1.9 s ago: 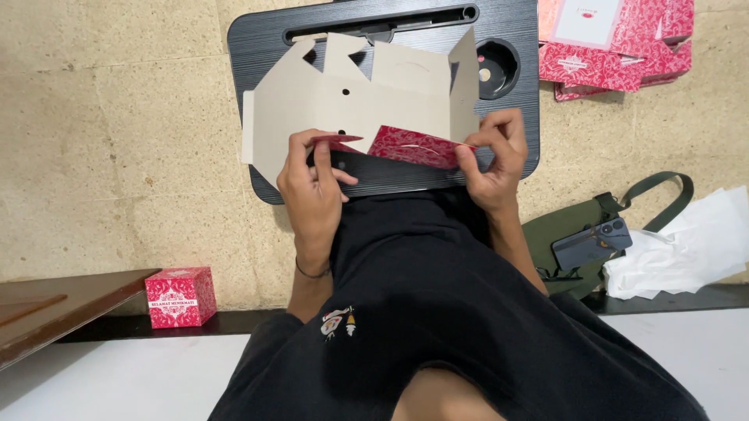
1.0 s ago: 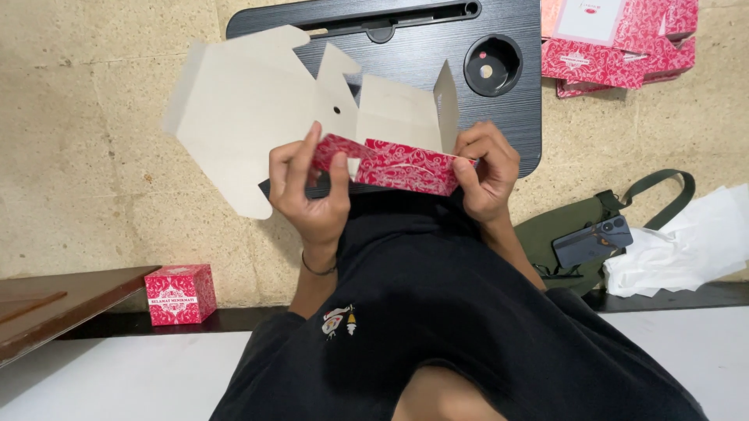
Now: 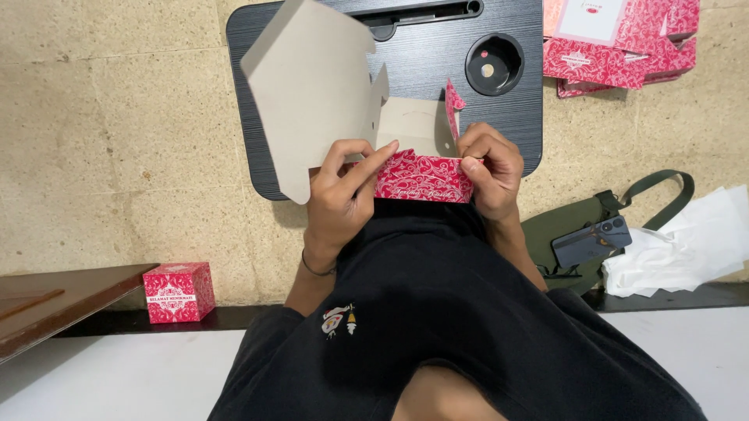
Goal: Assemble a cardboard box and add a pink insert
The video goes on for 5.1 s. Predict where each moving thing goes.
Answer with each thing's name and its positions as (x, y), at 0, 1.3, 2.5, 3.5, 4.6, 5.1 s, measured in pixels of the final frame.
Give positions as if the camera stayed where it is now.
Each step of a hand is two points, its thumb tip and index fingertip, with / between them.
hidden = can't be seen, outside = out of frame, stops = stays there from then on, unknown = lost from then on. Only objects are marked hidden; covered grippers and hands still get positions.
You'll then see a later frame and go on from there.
pink patterned cardboard box with open lid: (389, 138) (400, 166) (408, 154) (406, 142) (384, 104) (389, 98)
left hand: (377, 156)/(395, 145) (389, 168)/(390, 151) (430, 222)/(418, 146) (404, 189)/(417, 148) (408, 185)/(398, 149) (330, 150)/(349, 146)
right hand: (464, 159)/(466, 173) (470, 158)/(470, 172) (466, 151)/(466, 167) (451, 154)/(454, 166) (437, 103)/(457, 75) (447, 103)/(460, 118)

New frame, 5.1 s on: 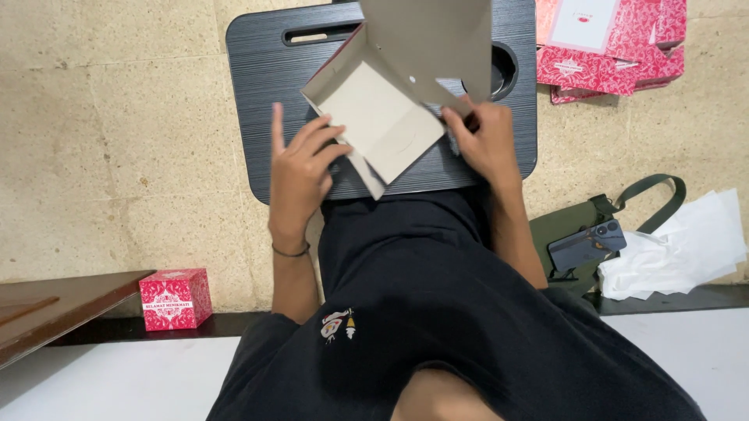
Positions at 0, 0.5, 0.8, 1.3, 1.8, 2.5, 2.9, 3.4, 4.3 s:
pink patterned cardboard box with open lid: (386, 105) (389, 108) (395, 111) (398, 126) (395, 141) (405, 137) (405, 145) (413, 162) (406, 151)
left hand: (329, 156)/(348, 152) (411, 195)/(404, 139) (397, 160)/(396, 154) (390, 153)/(398, 146) (392, 166)/(397, 143) (393, 158)/(394, 160) (397, 158)/(398, 163) (354, 108)/(380, 103) (389, 210)/(379, 146)
right hand: (443, 110)/(456, 124) (444, 142)/(453, 160) (453, 152)/(462, 166) (438, 174)/(429, 174) (415, 180)/(429, 182) (426, 155)/(438, 139) (424, 163)/(429, 146) (435, 145)/(444, 143) (444, 155)/(439, 140)

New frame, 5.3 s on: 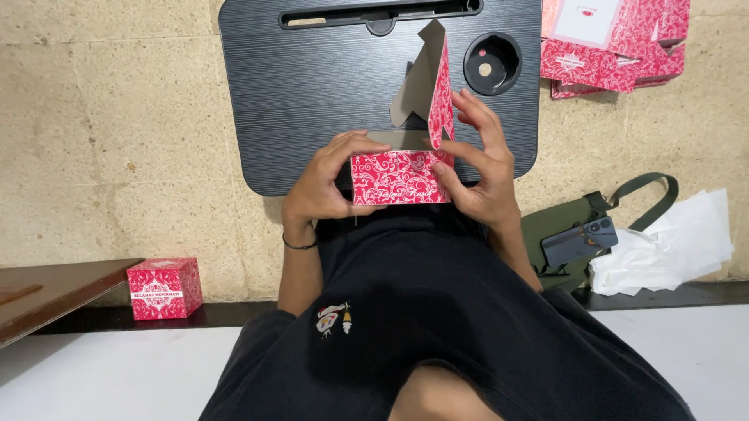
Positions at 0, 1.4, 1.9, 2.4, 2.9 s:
left hand: (384, 209)/(386, 147) (400, 187)/(368, 164) (401, 196)/(380, 163) (399, 190)/(377, 164) (385, 165)/(357, 156)
right hand: (432, 160)/(431, 148) (401, 207)/(414, 150) (394, 211)/(409, 133) (399, 212)/(417, 153) (400, 216)/(443, 148)

